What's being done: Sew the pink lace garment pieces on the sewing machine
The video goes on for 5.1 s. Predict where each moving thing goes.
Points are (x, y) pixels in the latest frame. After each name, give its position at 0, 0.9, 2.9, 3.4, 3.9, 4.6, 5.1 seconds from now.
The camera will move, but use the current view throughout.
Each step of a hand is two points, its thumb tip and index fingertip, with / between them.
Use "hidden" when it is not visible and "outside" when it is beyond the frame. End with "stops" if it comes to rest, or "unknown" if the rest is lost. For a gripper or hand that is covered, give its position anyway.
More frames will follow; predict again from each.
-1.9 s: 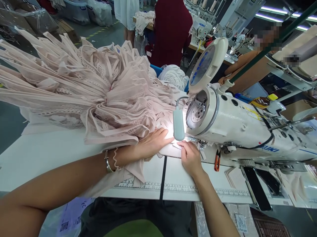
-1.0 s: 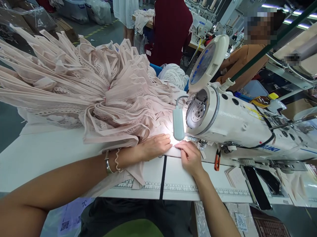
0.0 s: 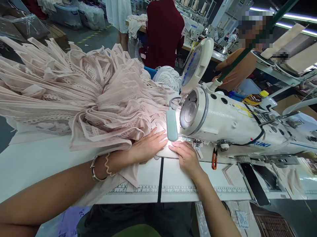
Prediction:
pink lace garment piece: (156, 128) (155, 126) (154, 122) (155, 121) (154, 120) (155, 120) hidden
pink lace garment piece: (128, 175) (128, 175) (128, 175) (128, 175) (128, 175) (122, 154) (153, 158)
right hand: (181, 151)/(168, 147) (181, 150)/(168, 139) (179, 147)/(172, 140) (178, 146)/(172, 141) (178, 144)/(172, 140) (159, 152)/(155, 146) (166, 172)/(165, 175)

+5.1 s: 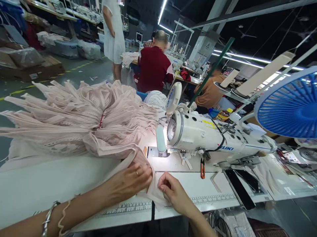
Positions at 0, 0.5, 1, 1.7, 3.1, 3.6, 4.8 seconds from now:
pink lace garment piece: (146, 172) (139, 160) (143, 159) (139, 159) (133, 165) (131, 166) (130, 163)
small pink fabric tab: hidden (218, 175) (218, 179) (230, 186) (164, 161) stops
left hand: (142, 176)/(148, 176) (142, 176)/(150, 175) (144, 164)/(156, 166) (154, 167)/(161, 163) (157, 168)/(163, 163) (159, 167)/(163, 165) (159, 161)/(163, 159)
right hand: (159, 184)/(158, 188) (217, 179)/(219, 181) (219, 181)/(219, 180) (221, 175)/(219, 174) (166, 158)/(164, 160) (170, 161)/(161, 156) (171, 159)/(163, 158)

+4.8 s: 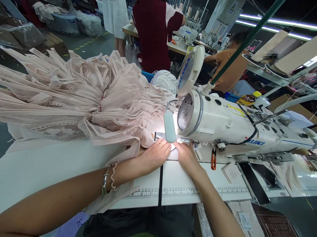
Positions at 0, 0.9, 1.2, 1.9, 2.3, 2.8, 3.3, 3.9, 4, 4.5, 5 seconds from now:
pink lace garment piece: (136, 149) (147, 135) (149, 135) (149, 136) (149, 136) (149, 134) (149, 134) (149, 131) (148, 132) (148, 132) (150, 129)
left hand: (166, 150)/(171, 148) (161, 143)/(161, 147) (162, 146)/(163, 149) (164, 147)/(163, 152) (163, 146)/(162, 152) (162, 148)/(164, 150) (159, 148)/(167, 148) (164, 144)/(164, 145) (164, 144)/(163, 145) (167, 147)/(163, 143) (162, 141)/(165, 142)
right hand: (180, 148)/(170, 146) (180, 150)/(168, 146) (181, 149)/(169, 145) (181, 150)/(170, 150) (181, 150)/(171, 150) (178, 153)/(167, 153) (180, 154)/(167, 151) (179, 149)/(168, 145) (178, 149)/(168, 143) (180, 149)/(169, 142) (179, 146)/(172, 145)

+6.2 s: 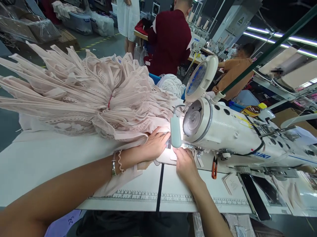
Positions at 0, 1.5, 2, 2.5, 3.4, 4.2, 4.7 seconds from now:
pink lace garment piece: (126, 176) (126, 176) (125, 167) (155, 155) (151, 145) stops
small pink fabric tab: hidden hidden hidden (233, 184) (174, 156) (174, 154) (172, 153)
left hand: (165, 142)/(171, 140) (161, 138)/(164, 138) (115, 152)/(123, 156) (146, 166)/(162, 167) (162, 157)/(165, 154) (162, 162)/(172, 157) (165, 157)/(168, 157)
right hand: (180, 156)/(171, 146) (182, 152)/(175, 151) (197, 164)/(197, 169) (239, 182)/(236, 185) (181, 162)/(176, 162) (177, 150)/(176, 154) (175, 158)/(170, 152)

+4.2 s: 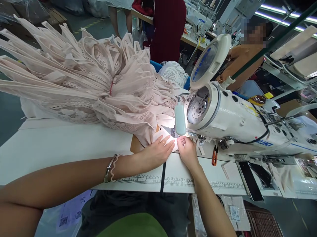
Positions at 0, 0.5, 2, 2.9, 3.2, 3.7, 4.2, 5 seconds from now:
pink lace garment piece: (155, 137) (153, 136) (150, 133) (150, 132) (156, 122) stops
left hand: (165, 150)/(174, 146) (168, 145)/(170, 146) (170, 143)/(173, 142) (167, 140)/(170, 141) (161, 137)/(168, 139) (166, 138)/(170, 139) (166, 139)/(166, 144) (163, 140)/(168, 143)
right hand: (179, 139)/(178, 142) (177, 146)/(172, 141) (183, 142)/(173, 137) (185, 142)/(175, 137) (183, 144)/(172, 138) (186, 142)/(176, 138) (185, 144)/(174, 143) (182, 146)/(171, 144)

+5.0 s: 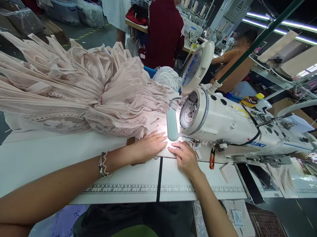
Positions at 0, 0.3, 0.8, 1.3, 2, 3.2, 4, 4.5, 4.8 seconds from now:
pink lace garment piece: (154, 128) (153, 127) (154, 123) (155, 122) (156, 120) (156, 119) (156, 119) (153, 124) (145, 130)
left hand: (158, 146)/(163, 148) (160, 145)/(163, 148) (164, 142)/(166, 143) (167, 143)/(168, 137) (167, 140)/(168, 136) (166, 140)/(166, 139) (166, 138)/(166, 135) (153, 144)/(156, 145) unknown
right hand: (178, 151)/(167, 149) (178, 150)/(167, 148) (178, 148)/(168, 142) (180, 149)/(169, 139) (180, 145)/(172, 143) (177, 145)/(171, 138) (176, 144)/(172, 138) (179, 143)/(176, 144) (199, 160)/(197, 161)

